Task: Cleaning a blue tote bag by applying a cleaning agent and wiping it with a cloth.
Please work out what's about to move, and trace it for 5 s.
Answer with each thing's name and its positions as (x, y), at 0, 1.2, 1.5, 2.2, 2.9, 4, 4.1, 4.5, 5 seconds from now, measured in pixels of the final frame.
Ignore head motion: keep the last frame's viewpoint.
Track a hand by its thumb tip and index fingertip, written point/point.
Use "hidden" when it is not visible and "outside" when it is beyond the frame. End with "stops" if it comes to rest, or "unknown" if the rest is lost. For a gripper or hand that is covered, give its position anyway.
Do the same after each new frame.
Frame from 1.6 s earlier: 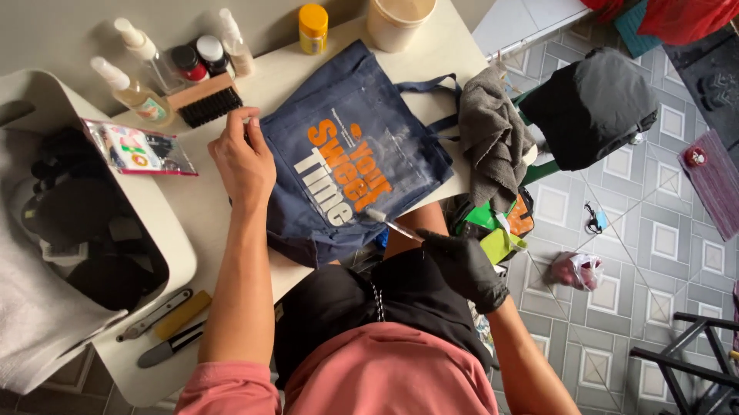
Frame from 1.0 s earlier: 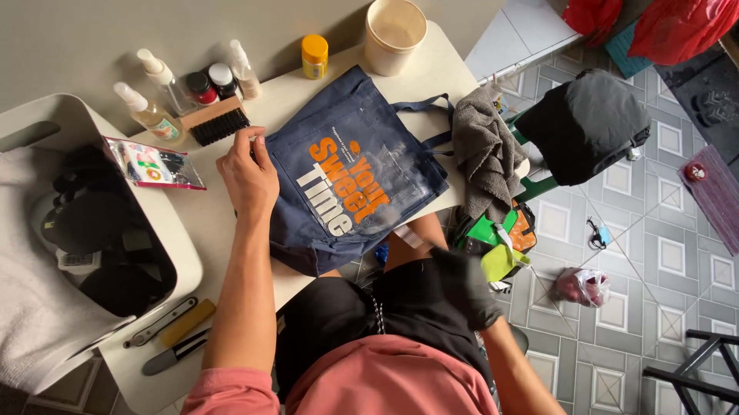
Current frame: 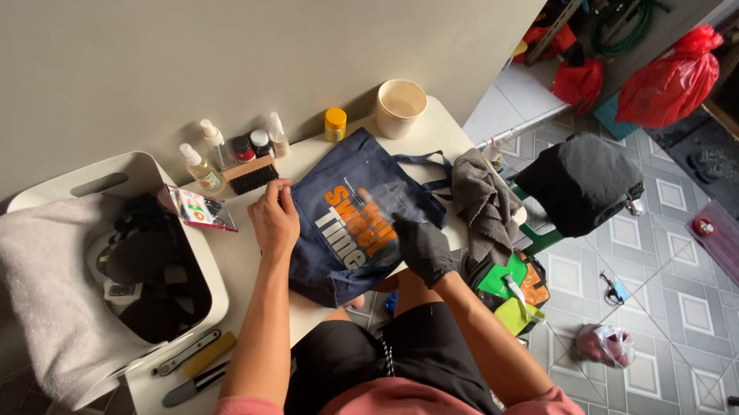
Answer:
dark grey cleaning cloth: (486, 205) (474, 189) (490, 189) (370, 227) (335, 223) (369, 231) (360, 235) (330, 202) (352, 227)
white toothbrush: (381, 210) (414, 113) stops
left hand: (286, 190)/(289, 185) (322, 213)/(319, 205) (354, 271)/(321, 235) (358, 277)/(310, 227) (311, 253)/(304, 230) (369, 253)/(346, 227) (359, 255)/(339, 232) (354, 224)/(337, 196) (367, 203)/(367, 188)
right hand: (394, 225)/(391, 223) (458, 201)/(496, 173) (489, 190)/(499, 185) (375, 231)/(366, 207) (308, 274)/(298, 222) (420, 264)/(428, 197) (448, 255)/(455, 202) (495, 252)/(499, 223) (393, 230)/(392, 191)

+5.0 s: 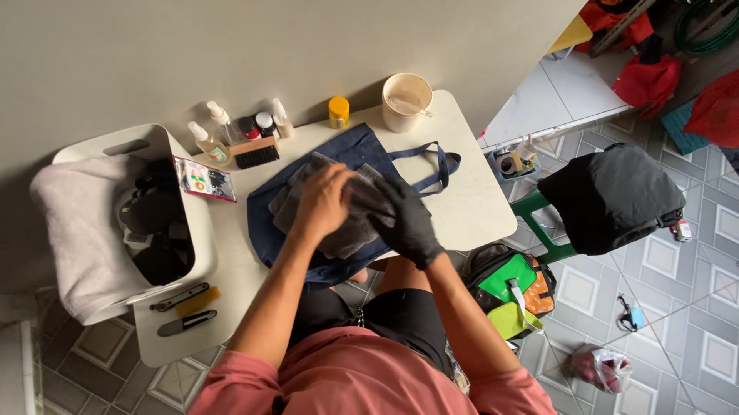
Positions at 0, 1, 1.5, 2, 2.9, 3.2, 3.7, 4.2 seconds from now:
dark grey cleaning cloth: (337, 209) (437, 197) (393, 186) (415, 194) (388, 181) (353, 164) (392, 227) (330, 202)
left hand: (349, 190)/(353, 176) (322, 172)/(328, 160) (343, 181)/(354, 150) (345, 163)/(353, 149) (334, 161)/(344, 152) (328, 175)/(332, 160) (331, 175)/(334, 157) (314, 223)/(303, 197)
right hand: (370, 219)/(373, 182) (414, 205)/(413, 187) (373, 206)/(366, 182) (393, 197)/(391, 159) (388, 190)/(385, 154) (344, 199)/(340, 166) (395, 207)/(405, 178) (327, 234)/(317, 197)

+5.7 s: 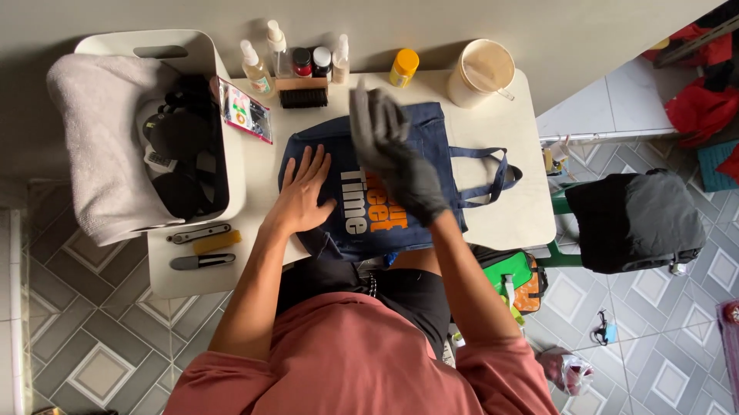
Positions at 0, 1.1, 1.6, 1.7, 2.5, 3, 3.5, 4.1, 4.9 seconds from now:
navy blue printed tote bag: (371, 182) (367, 178) (369, 174) (368, 173) (369, 169) (370, 170) (374, 167) (377, 173) (377, 173)
dark grey cleaning cloth: (379, 129) (455, 178) (448, 174) (446, 173) (440, 170) (436, 164) (375, 199) (572, 154) (518, 206)
left hand: (334, 203)/(329, 157) (329, 257)/(330, 256) (329, 246)/(325, 260) (327, 244)/(325, 259) (327, 238)/(331, 250) (337, 223)/(329, 197) (355, 241)/(316, 184) (358, 238)/(303, 185) (355, 241)/(294, 188)
right hand: (375, 175)/(371, 140) (448, 217)/(454, 192) (446, 210)/(459, 191) (443, 208)/(458, 186) (452, 211)/(457, 183) (447, 204)/(449, 180) (411, 219)/(404, 192) (548, 210)/(566, 184) (510, 124)/(527, 98)

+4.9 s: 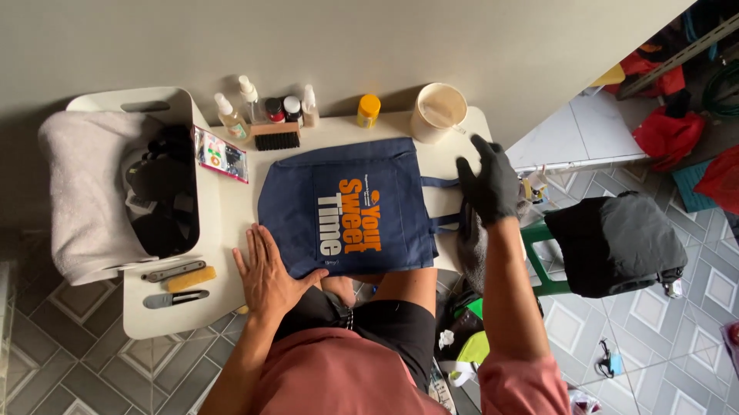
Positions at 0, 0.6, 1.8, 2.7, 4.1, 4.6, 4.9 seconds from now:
white toothbrush: (448, 122) (454, 120) (325, 246) (318, 201) (457, 109) (448, 102) (324, 213)
right hand: (461, 158)/(475, 135) (466, 120)/(462, 118) (349, 243)/(337, 239) (339, 207)/(334, 203) (467, 113)/(468, 113) (473, 110)/(465, 107) (356, 211)/(345, 206)

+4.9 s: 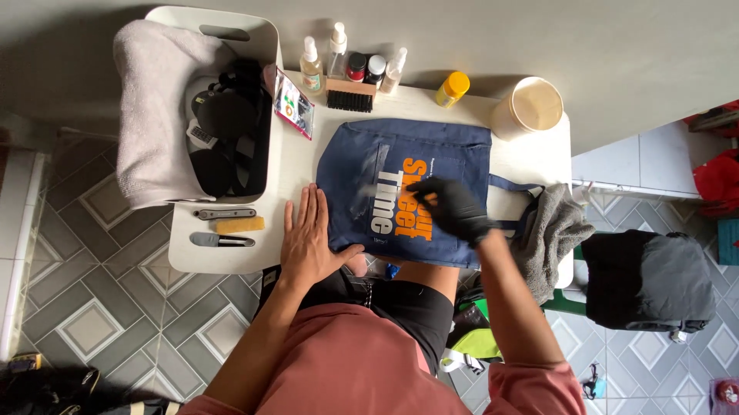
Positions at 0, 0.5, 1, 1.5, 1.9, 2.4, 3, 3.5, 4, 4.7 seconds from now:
white toothbrush: (387, 191) (374, 167) (363, 175) (391, 155) (544, 99) (538, 122) (371, 184) (363, 186) (378, 141) (366, 174)
right hand: (417, 195)/(406, 188) (395, 168)/(393, 167) (380, 178)/(373, 176) (410, 161)/(405, 157) (555, 112)/(555, 107) (545, 123)/(541, 119) (396, 192)/(393, 187) (388, 188)/(381, 185) (395, 152)/(394, 151) (385, 179)/(378, 175)

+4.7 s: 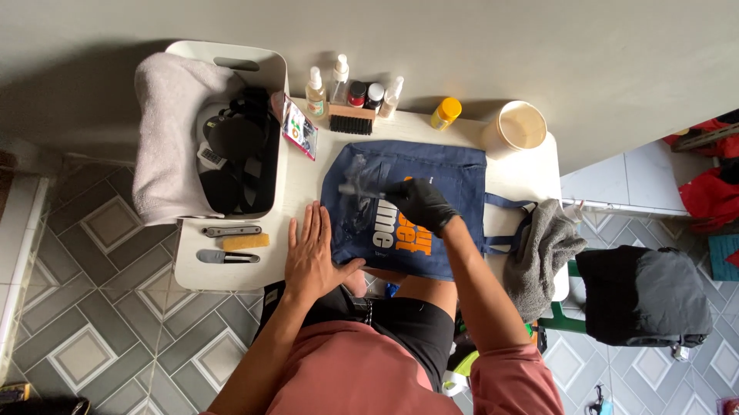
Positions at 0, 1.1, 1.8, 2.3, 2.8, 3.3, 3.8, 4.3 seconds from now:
white toothbrush: (367, 191) (461, 157) (385, 169) (380, 161) (386, 162) (366, 185) (372, 160) (390, 189)
right hand: (385, 196)/(379, 192) (487, 166)/(479, 156) (402, 184)/(395, 180) (392, 168)/(389, 164) (402, 168)/(399, 163) (383, 188)/(377, 185) (389, 167)/(385, 167) (409, 190)/(405, 187)

